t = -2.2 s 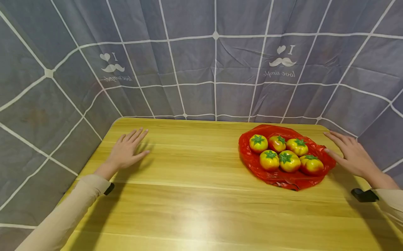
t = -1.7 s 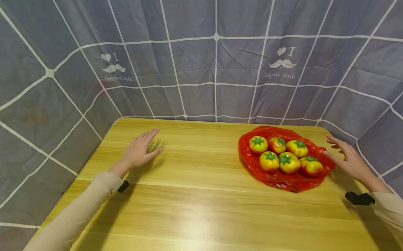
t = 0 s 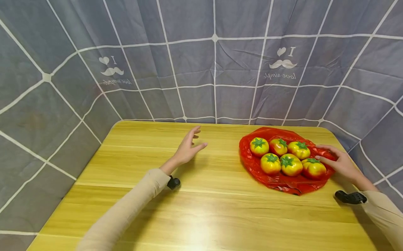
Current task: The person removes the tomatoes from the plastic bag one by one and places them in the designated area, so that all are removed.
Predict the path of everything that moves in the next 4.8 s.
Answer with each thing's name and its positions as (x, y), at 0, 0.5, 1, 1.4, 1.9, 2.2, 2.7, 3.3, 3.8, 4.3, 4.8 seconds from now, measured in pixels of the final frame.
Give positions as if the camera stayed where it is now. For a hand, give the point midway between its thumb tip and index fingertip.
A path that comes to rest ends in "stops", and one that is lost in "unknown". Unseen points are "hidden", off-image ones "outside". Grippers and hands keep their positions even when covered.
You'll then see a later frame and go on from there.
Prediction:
left hand: (202, 134) (214, 135) (224, 134) (234, 133) (246, 133) (252, 135) (256, 135) (257, 139) (258, 141) stops

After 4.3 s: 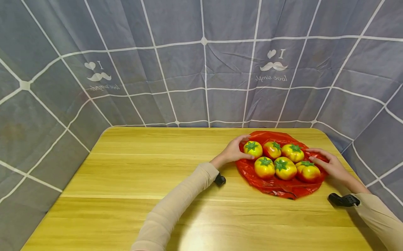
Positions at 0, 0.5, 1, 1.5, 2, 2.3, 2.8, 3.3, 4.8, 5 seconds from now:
yellow-red tomato with green stem: (253, 150) (253, 150) (253, 150) (253, 150) (253, 150) (254, 149) (254, 147) (253, 147) (249, 143) (247, 143)

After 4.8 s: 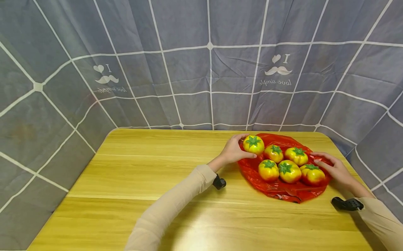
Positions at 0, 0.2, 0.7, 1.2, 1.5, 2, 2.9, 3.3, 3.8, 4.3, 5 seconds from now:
yellow-red tomato with green stem: (254, 145) (252, 145) (246, 144) (240, 145) (236, 146) (228, 147) (221, 149) (220, 150) (220, 150) (222, 151) (224, 151)
left hand: (251, 145) (250, 145) (244, 144) (238, 145) (234, 146) (226, 147) (219, 149) (218, 150) (218, 150) (220, 151) (221, 151)

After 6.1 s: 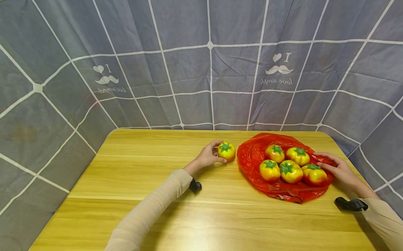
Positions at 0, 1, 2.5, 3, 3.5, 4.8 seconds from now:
left hand: (223, 151) (222, 151) (224, 146) (232, 147) (245, 149) (268, 158)

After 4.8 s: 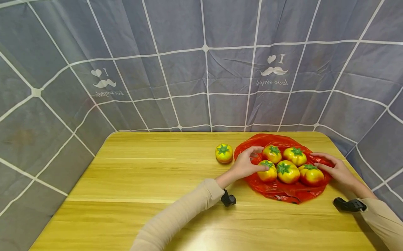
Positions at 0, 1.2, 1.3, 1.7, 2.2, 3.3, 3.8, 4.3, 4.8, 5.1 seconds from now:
left hand: (265, 158) (264, 164) (264, 164) (266, 166) (266, 167) (266, 169) stops

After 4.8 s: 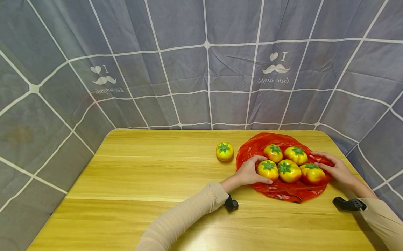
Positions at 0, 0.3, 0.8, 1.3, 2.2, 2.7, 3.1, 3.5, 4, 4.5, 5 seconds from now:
yellow-red tomato with green stem: (268, 170) (267, 170) (267, 169) (268, 167) (264, 162) (258, 161) (255, 162) (248, 161) (240, 159) (232, 155) (222, 153)
left hand: (268, 170) (268, 170) (268, 169) (268, 167) (264, 161) (259, 161) (255, 161) (249, 161) (240, 159) (232, 155) (222, 152)

